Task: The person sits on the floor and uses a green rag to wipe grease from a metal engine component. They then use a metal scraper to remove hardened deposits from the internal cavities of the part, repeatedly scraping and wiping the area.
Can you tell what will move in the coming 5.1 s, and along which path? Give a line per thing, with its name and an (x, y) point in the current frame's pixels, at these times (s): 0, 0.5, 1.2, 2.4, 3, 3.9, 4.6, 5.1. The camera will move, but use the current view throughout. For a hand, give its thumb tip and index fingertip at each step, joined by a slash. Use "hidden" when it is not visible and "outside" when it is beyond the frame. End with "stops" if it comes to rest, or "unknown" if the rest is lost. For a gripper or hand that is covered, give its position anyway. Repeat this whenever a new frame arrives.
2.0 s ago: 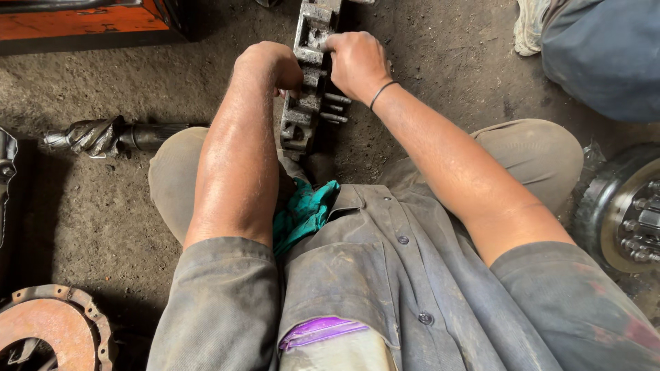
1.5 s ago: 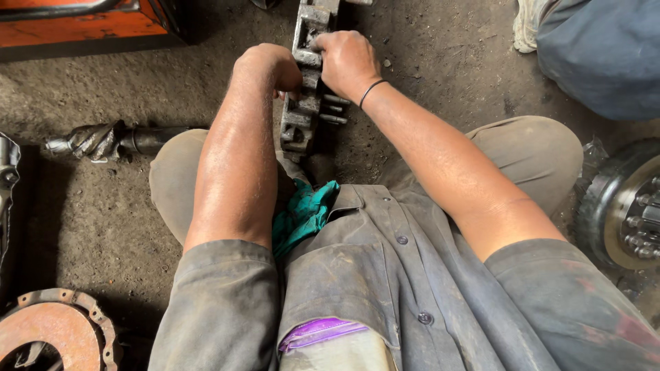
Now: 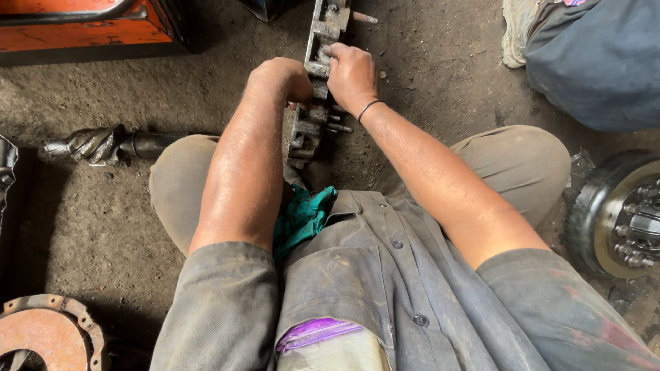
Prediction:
metal engine housing with studs: (319, 78) (316, 80) (318, 79) (322, 86) (325, 86) (324, 88) (325, 89) (343, 88)
flat metal scraper: hidden hidden (372, 76) (373, 93) (366, 87) (365, 86) (379, 79) (392, 128)
left hand: (305, 107)/(297, 106) (298, 105)/(293, 104) (300, 106)/(294, 104) (307, 112)/(296, 108) (310, 113)/(297, 108) (311, 115)/(300, 111) (315, 114)/(305, 103) (302, 87)/(306, 87)
right hand: (334, 56)/(325, 52) (331, 54)/(322, 50) (371, 62)/(372, 37) (346, 70)/(351, 85) (346, 71)/(347, 86) (346, 77)/(345, 87) (363, 56)/(364, 79) (377, 94)/(378, 116)

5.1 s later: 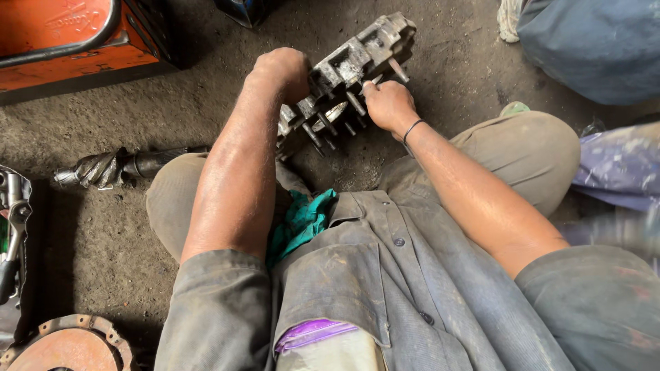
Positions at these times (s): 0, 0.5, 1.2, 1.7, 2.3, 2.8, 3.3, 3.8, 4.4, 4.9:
flat metal scraper: (388, 115) (384, 121) (395, 106) (394, 100) (392, 96) (396, 98) (392, 89) (398, 30) (393, 9) outside
left hand: (290, 88)/(295, 87) (294, 84)/(299, 86) (296, 83)/(296, 92) (306, 91)/(304, 87) (307, 94)/(306, 88) (306, 88)/(306, 86) (306, 89)/(307, 86) (307, 85)/(309, 81) (311, 79)/(311, 75) (310, 85)/(313, 78)
right hand: (367, 83)/(372, 106) (358, 106)/(376, 123) (375, 93)/(367, 93) (366, 85)/(369, 97) (367, 86)/(365, 91) (368, 85)/(365, 91) (366, 71)/(364, 77) (361, 47)/(358, 52) (361, 38)/(366, 42) (358, 33)/(361, 34)

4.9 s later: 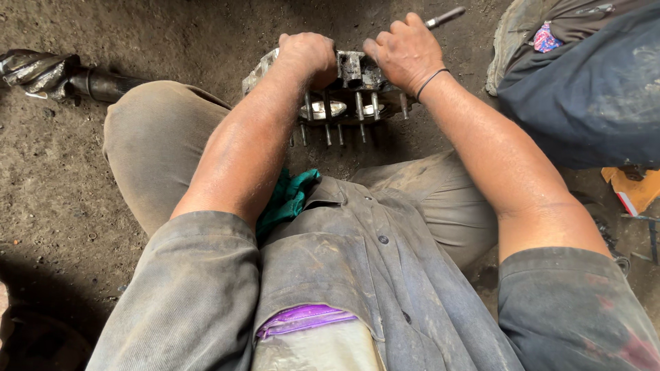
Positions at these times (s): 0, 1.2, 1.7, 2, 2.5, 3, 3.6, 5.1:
flat metal scraper: (421, 30) (427, 30) (435, 38) (420, 27) (422, 29) (412, 28) (422, 25) (425, 65)
left hand: (317, 75)/(320, 70) (337, 99)/(324, 62) stops
right hand: (380, 47)/(380, 49) (382, 50)/(391, 58) (393, 52)/(397, 59) (377, 51)/(383, 58) (382, 52)/(386, 58) (377, 54)/(382, 59) (384, 49)/(387, 56) (399, 73)/(409, 72)

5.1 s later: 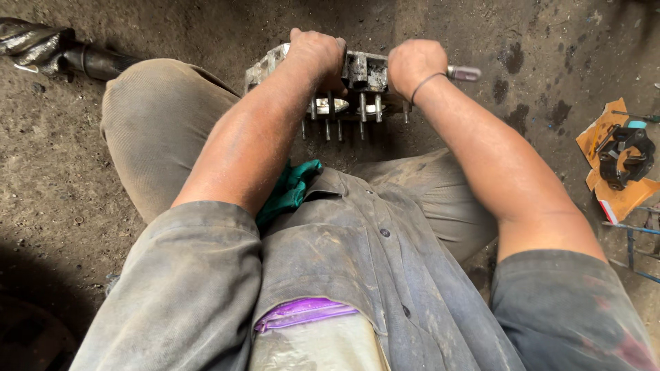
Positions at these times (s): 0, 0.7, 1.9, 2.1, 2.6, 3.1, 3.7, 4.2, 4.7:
metal engine housing with studs: (343, 80) (345, 83) (343, 81) (344, 83) (343, 86) (341, 86) (345, 90) (346, 91) (349, 95)
flat metal scraper: (435, 70) (439, 78) (441, 92) (433, 87) (442, 99) (415, 114) (417, 99) (426, 100) (420, 103)
left hand: (344, 95)/(332, 56) (346, 95)/(337, 55) (344, 98)/(334, 54) (344, 99)/(334, 56) (345, 101)/(334, 57) (342, 101)/(330, 58) (342, 104)/(333, 62) (341, 105)/(334, 66) (340, 109)/(334, 66)
right hand: (409, 76)/(419, 75) (406, 96)/(414, 94) (396, 83)/(407, 90) (392, 74)/(405, 84) (392, 95)/(411, 104) (408, 117)/(399, 109) (404, 93)/(402, 86) (400, 83)/(394, 77) (387, 84)/(386, 82)

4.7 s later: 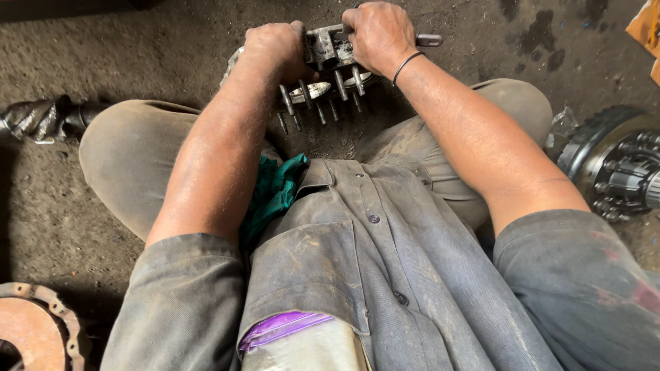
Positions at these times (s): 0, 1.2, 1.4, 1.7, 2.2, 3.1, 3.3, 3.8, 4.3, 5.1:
flat metal scraper: (398, 40) (398, 50) (397, 48) (390, 48) (399, 41) (393, 52) (382, 63) (385, 63) (383, 68) (390, 51)
right hand: (355, 33)/(354, 31) (360, 38)/(353, 34) (359, 38)/(351, 33) (360, 42)/(351, 36) (370, 39)/(357, 33) (374, 38)/(358, 37) (371, 48)/(353, 45) (369, 48)/(361, 43) (369, 52)/(362, 44) (359, 32)/(349, 34)

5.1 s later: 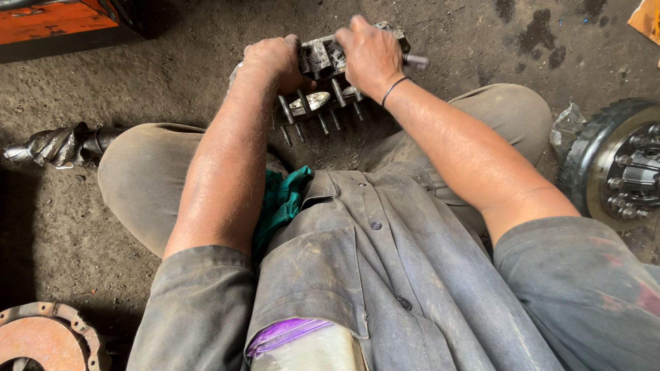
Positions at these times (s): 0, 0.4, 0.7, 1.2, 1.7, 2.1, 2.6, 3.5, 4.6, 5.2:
flat metal scraper: (386, 57) (401, 35) (393, 34) (393, 30) (398, 25) (400, 23) (400, 24) (379, 49) (373, 72) (369, 67)
right hand: (354, 42)/(344, 45) (365, 45)/(349, 48) (355, 40)/(343, 42) (353, 36)/(346, 43) (359, 38)/(353, 42) (364, 34)/(358, 40) (360, 35)/(359, 41) (361, 46)/(356, 32) (356, 67)/(349, 56) (350, 59)/(346, 50)

